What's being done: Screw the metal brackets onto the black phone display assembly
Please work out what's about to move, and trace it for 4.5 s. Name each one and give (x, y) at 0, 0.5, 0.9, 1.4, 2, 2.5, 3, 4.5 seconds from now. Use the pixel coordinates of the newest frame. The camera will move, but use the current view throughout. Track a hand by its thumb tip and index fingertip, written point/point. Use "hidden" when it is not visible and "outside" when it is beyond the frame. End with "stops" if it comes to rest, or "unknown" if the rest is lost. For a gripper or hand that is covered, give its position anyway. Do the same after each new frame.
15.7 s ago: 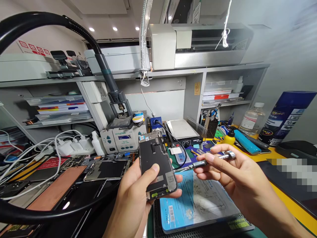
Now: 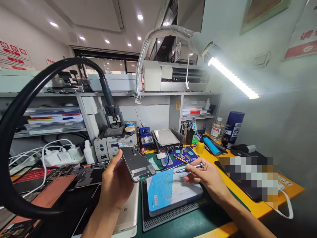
black phone display assembly: (137, 163) (133, 169) (132, 170) (133, 170) (135, 172) (139, 172) (141, 172) (145, 169)
silver precision screwdriver: (189, 169) (188, 171) (185, 178) (184, 180) (183, 182) (179, 183) hidden (192, 181)
left hand: (124, 153)/(134, 146) (129, 155)/(140, 153) (128, 156)/(138, 153) (129, 156)/(139, 153) (131, 156)/(143, 153) (133, 155)/(146, 157) (134, 153)/(147, 158) (136, 156)/(148, 156)
right hand: (186, 165)/(192, 166) (184, 170)/(187, 173) (185, 177)/(187, 178) (185, 182)/(181, 178) (186, 187)/(183, 178) (176, 189)/(172, 187) (156, 196)/(151, 199) (161, 191)/(153, 187)

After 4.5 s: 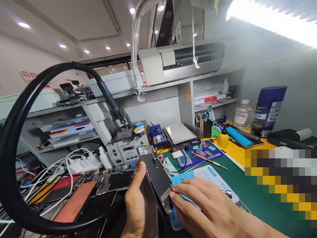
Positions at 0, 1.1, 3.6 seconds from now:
right hand: (182, 206)/(171, 200) (183, 207)/(171, 193) (171, 180)/(167, 174)

